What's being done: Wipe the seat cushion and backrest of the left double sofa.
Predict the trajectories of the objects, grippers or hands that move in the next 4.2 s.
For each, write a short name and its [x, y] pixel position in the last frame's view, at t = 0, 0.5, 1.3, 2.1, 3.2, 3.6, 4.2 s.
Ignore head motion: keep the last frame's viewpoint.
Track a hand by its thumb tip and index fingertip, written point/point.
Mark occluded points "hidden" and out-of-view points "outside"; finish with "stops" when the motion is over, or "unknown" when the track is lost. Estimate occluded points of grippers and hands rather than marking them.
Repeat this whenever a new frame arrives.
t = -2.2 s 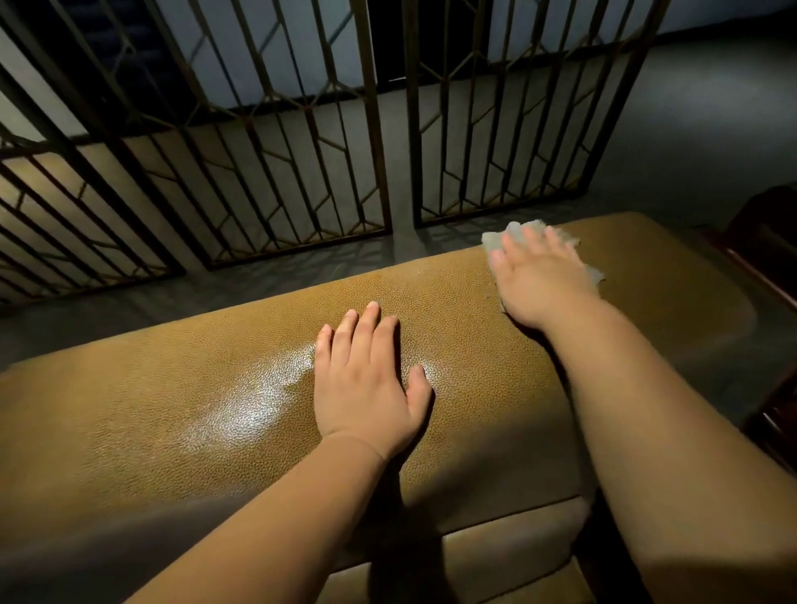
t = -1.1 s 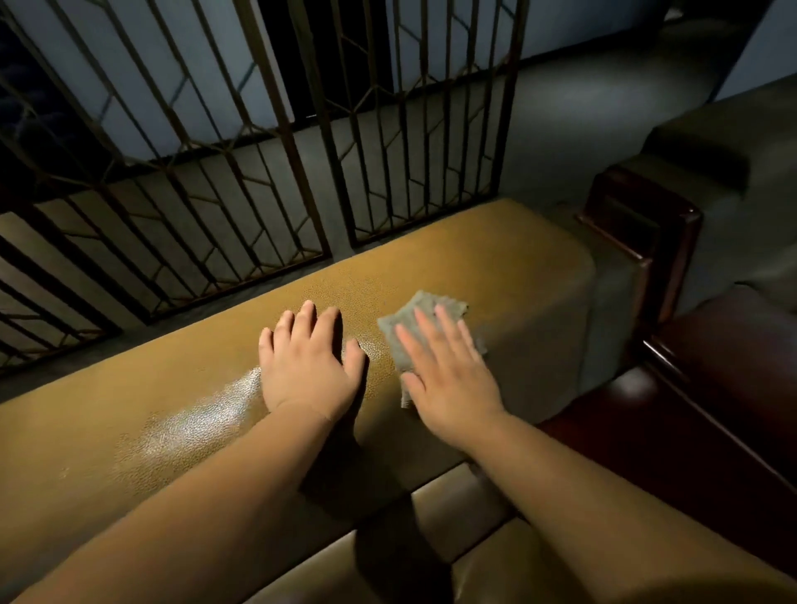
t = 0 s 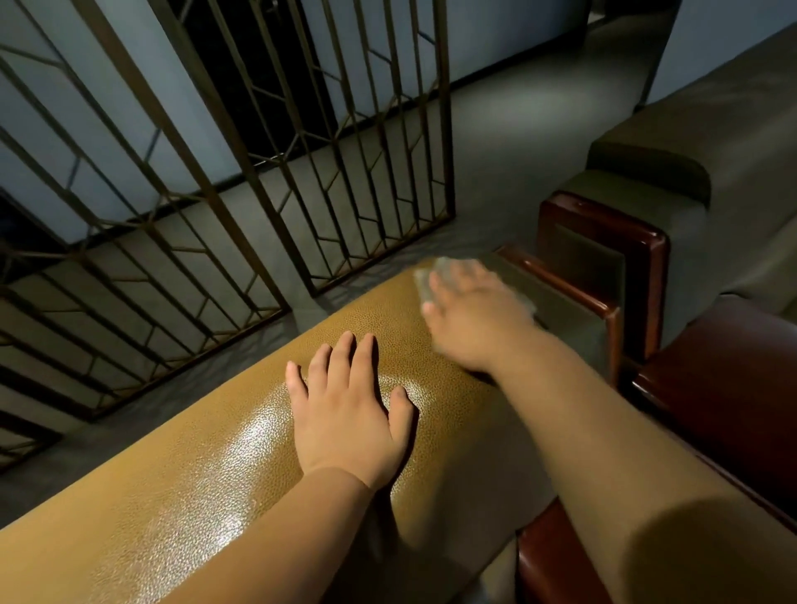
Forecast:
small gray cleaning cloth: [455, 284] [372, 306] [490, 423] [578, 395] [504, 513] [494, 534] [527, 462]
left hand: [397, 386]/[364, 341] [394, 394]/[354, 356] [401, 380]/[381, 337] [467, 437]/[466, 361] [462, 435]/[461, 359] stops
right hand: [423, 301]/[426, 266] [358, 326]/[339, 312] [438, 453]/[486, 412] [549, 389]/[587, 365] [464, 516]/[502, 490] [450, 536]/[486, 510] [507, 478]/[517, 443]

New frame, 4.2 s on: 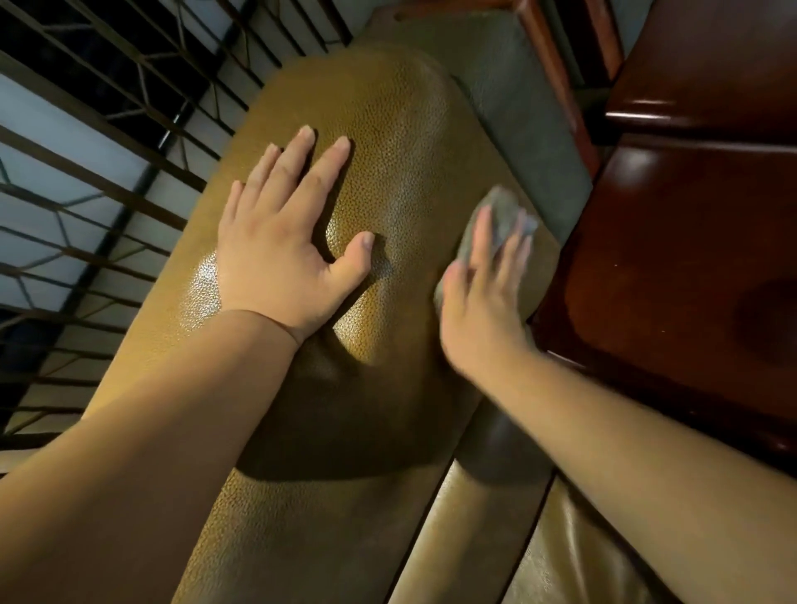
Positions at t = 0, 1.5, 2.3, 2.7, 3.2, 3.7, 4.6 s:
small gray cleaning cloth: [489, 237] [415, 395] [488, 322] [482, 317] [389, 394] [276, 554] [358, 593]
left hand: [368, 223]/[336, 143] [284, 420]/[231, 337] [318, 443]/[259, 346] [316, 442]/[255, 346] [280, 437]/[251, 352] outside/[130, 538] outside/[131, 540]
right hand: [466, 259]/[480, 229] [381, 418]/[413, 370] [454, 331]/[504, 294] [450, 328]/[500, 288] [330, 413]/[393, 357] outside/[281, 517] outside/[349, 565]

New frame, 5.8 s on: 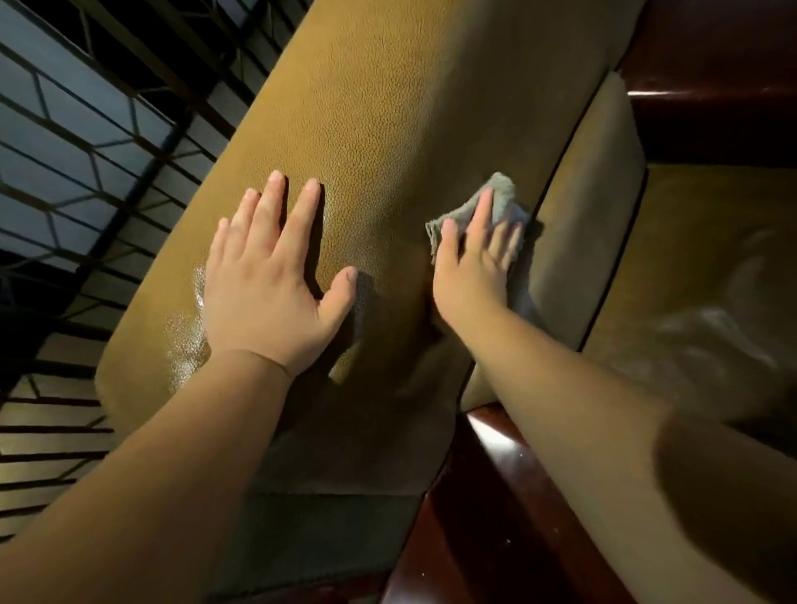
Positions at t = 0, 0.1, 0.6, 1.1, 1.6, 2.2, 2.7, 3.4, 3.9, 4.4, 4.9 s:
small gray cleaning cloth: [478, 220] [449, 280] [435, 373] [420, 396] [337, 357] [443, 379] [400, 466] [374, 384] [301, 412] [341, 426] [571, 395]
left hand: [348, 264]/[307, 183] [352, 268]/[309, 185] [349, 268]/[304, 182] [352, 269]/[309, 185] [250, 385]/[229, 304] [253, 391]/[213, 317] [249, 394]/[205, 321] [231, 409]/[204, 330] [233, 402]/[207, 330] [247, 402]/[206, 329] [352, 427]/[288, 369]
right hand: [446, 219]/[486, 195] [411, 302]/[451, 265] [394, 391]/[430, 344] [366, 421]/[421, 369] [276, 401]/[339, 327] [405, 390]/[451, 359] [367, 479]/[411, 435] [321, 420]/[372, 361] [260, 462]/[280, 395] [307, 473]/[341, 396] [569, 414]/[564, 371]

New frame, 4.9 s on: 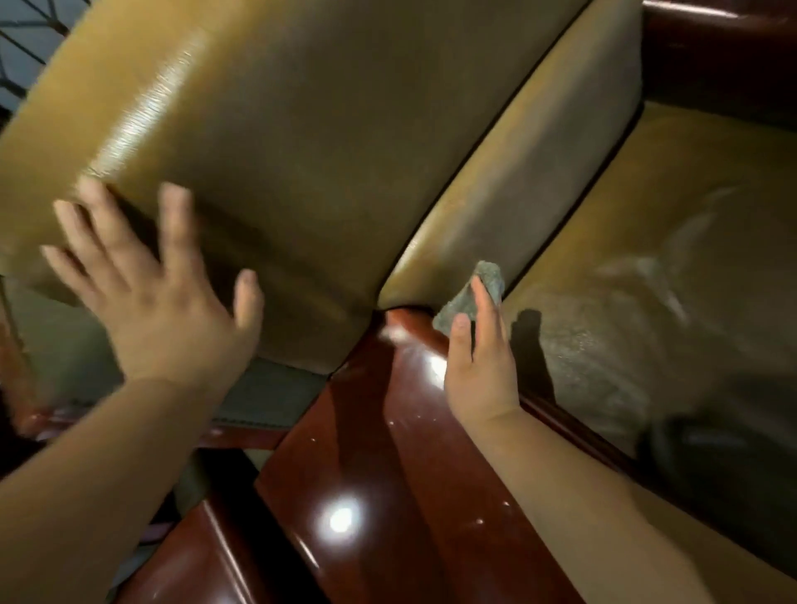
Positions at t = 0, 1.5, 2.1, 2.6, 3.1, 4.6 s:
small gray cleaning cloth: [473, 296] [447, 246] [506, 225] [507, 249] [535, 241] [519, 213]
left hand: [238, 273]/[170, 195] [419, 322]/[394, 267] [421, 325]/[398, 267] [420, 322]/[398, 265] [422, 324]/[399, 267] [517, 214]/[507, 147]
right hand: [463, 311]/[476, 275] [415, 287]/[427, 232] [488, 210]/[524, 216] [469, 265]/[516, 240] [501, 246]/[547, 231] [468, 259]/[508, 204]

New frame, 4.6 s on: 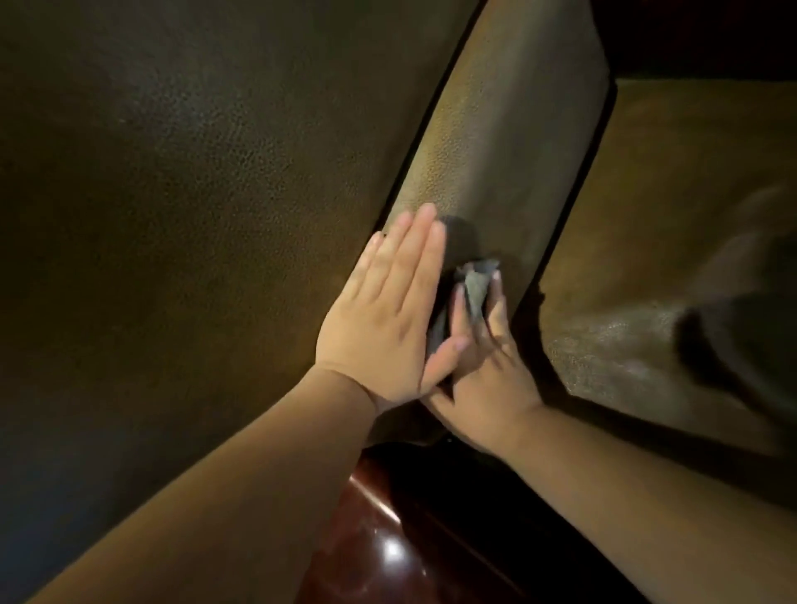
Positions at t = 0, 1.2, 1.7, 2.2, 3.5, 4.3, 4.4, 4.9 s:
small gray cleaning cloth: [468, 293] [508, 127] [489, 128] [481, 133] [540, 75] [559, 120] [564, 118] [577, 85]
left hand: [457, 315]/[421, 221] [462, 332]/[436, 239] [460, 338]/[442, 247] [461, 333]/[447, 249] [525, 171]/[496, 63] [526, 170]/[506, 69] [527, 173]/[510, 73] [527, 177]/[510, 79]
right hand: [411, 373]/[450, 282] [471, 156]/[529, 89] [443, 175]/[482, 93] [430, 187]/[462, 100] [520, 126]/[546, 27] [528, 151]/[570, 84] [538, 130]/[587, 81] [566, 67]/[612, 68]

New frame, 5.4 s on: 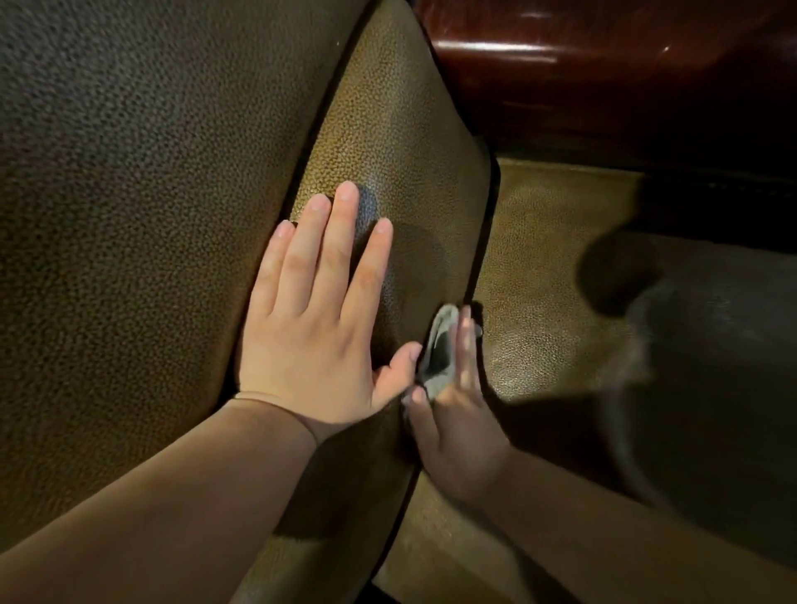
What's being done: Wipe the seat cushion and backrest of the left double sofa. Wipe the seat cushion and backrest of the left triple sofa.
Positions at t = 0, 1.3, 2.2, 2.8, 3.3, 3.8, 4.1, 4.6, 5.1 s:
small gray cleaning cloth: [442, 349] [440, 334] [461, 277] [712, 325] hidden hidden hidden hidden hidden
left hand: [404, 323]/[365, 215] [406, 320]/[370, 213] [403, 323]/[372, 220] [608, 544]/[514, 442] unknown
right hand: [410, 379]/[430, 316] [421, 346]/[465, 300] [471, 276]/[464, 241] [776, 350]/[689, 296] unknown

